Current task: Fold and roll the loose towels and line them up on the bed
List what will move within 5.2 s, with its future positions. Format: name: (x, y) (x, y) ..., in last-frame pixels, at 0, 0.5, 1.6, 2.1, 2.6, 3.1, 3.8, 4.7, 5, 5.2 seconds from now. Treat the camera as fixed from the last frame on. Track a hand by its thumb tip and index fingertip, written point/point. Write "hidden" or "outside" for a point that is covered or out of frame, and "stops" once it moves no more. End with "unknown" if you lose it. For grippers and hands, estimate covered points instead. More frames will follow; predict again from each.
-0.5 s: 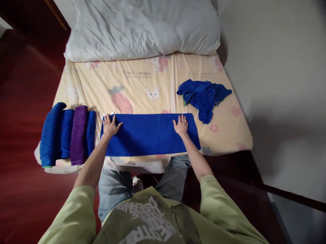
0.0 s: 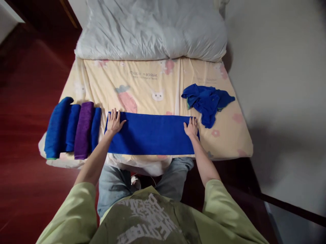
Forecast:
left hand: (126, 120)/(118, 110) (118, 152)/(113, 142) (124, 185)/(128, 182) (125, 185)/(127, 181) (125, 184)/(127, 181) (125, 184)/(127, 181) (151, 141)/(152, 141) (157, 119)/(155, 118) (158, 120)/(155, 121) (159, 119)/(156, 121)
right hand: (185, 123)/(190, 118) (191, 154)/(195, 146) (156, 169)/(157, 166) (156, 161)/(156, 160) (156, 154)/(155, 154) (157, 153)/(156, 152) stops

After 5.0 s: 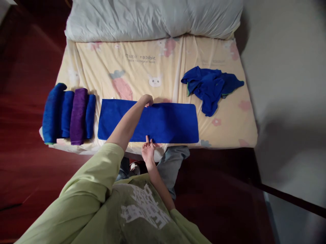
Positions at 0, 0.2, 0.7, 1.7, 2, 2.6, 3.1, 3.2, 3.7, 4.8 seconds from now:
blue microfiber towel: (149, 122) (150, 121) (149, 122) (152, 122) (158, 109) (107, 106) (127, 137) (132, 139) (113, 99) (139, 133)
left hand: (152, 107)/(150, 108) (154, 106)/(151, 109) (153, 104)/(150, 107) (155, 86)/(145, 92) (121, 57)/(116, 70) unknown
right hand: (151, 141)/(149, 139) (151, 140)/(148, 139) (150, 140)/(148, 138) (168, 142)/(163, 144) (210, 131)/(209, 141) unknown

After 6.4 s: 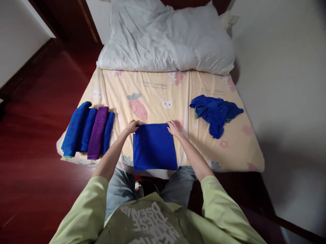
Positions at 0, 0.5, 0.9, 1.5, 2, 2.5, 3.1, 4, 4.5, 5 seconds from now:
blue microfiber towel: (154, 146) (154, 145) (154, 145) (155, 145) (154, 129) (155, 128) (154, 130) (154, 134) (154, 143) (153, 140)
left hand: (138, 127)/(139, 126) (135, 125)/(138, 125) (138, 127)/(138, 125) (137, 125)/(135, 125) (138, 106)/(138, 105) (148, 116)/(144, 110) (144, 147)/(143, 137) (129, 153)/(137, 147) (130, 163)/(137, 158) (131, 157)/(133, 154)
right hand: (168, 127)/(165, 124) (170, 124)/(166, 124) (167, 124)/(166, 123) (166, 123)/(167, 122) (170, 107)/(170, 108) (162, 116)/(165, 111) (162, 145)/(162, 136) (172, 156)/(166, 150) (174, 166)/(168, 160) (174, 163)/(171, 158)

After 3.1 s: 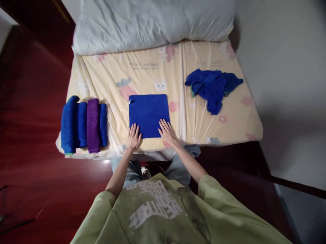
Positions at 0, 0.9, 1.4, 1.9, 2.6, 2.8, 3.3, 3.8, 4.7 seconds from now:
blue microfiber towel: (149, 116) (150, 119) (151, 129) (149, 127) stops
left hand: (141, 134)/(139, 125) (128, 142)/(135, 135) (130, 152)/(136, 145) (130, 146)/(132, 143) (130, 141)/(131, 141) stops
right hand: (159, 129)/(158, 121) (170, 138)/(164, 134) (173, 148)/(167, 143) (173, 145)/(169, 141) (171, 136)/(170, 137) stops

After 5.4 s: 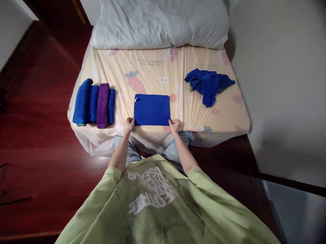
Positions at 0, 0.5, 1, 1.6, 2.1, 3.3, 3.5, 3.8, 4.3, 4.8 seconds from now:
left hand: (134, 119)/(133, 120) (134, 120)/(135, 120) (137, 126)/(138, 120) (133, 123)/(135, 119) (132, 120)/(133, 120) stops
right hand: (169, 120)/(171, 121) (170, 122)/(166, 121) (169, 127)/(167, 120) (171, 124)/(168, 120) (172, 120)/(171, 123) stops

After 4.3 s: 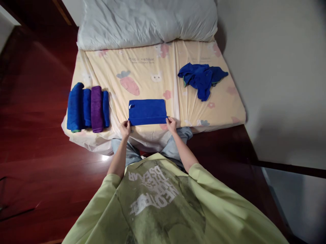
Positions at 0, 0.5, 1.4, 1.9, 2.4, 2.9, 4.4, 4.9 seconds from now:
left hand: (129, 121)/(130, 122) (129, 121)/(129, 122) (133, 126)/(133, 121) (130, 124)/(131, 121) (128, 121)/(129, 121) (128, 121)/(129, 121) (129, 122)/(131, 123) (132, 127)/(132, 120)
right hand: (166, 117)/(166, 119) (166, 118)/(167, 120) (167, 122)/(163, 119) (166, 122)/(163, 118) (166, 118)/(166, 121) (166, 118)/(166, 120) (165, 120)/(164, 120) (165, 125)/(162, 119)

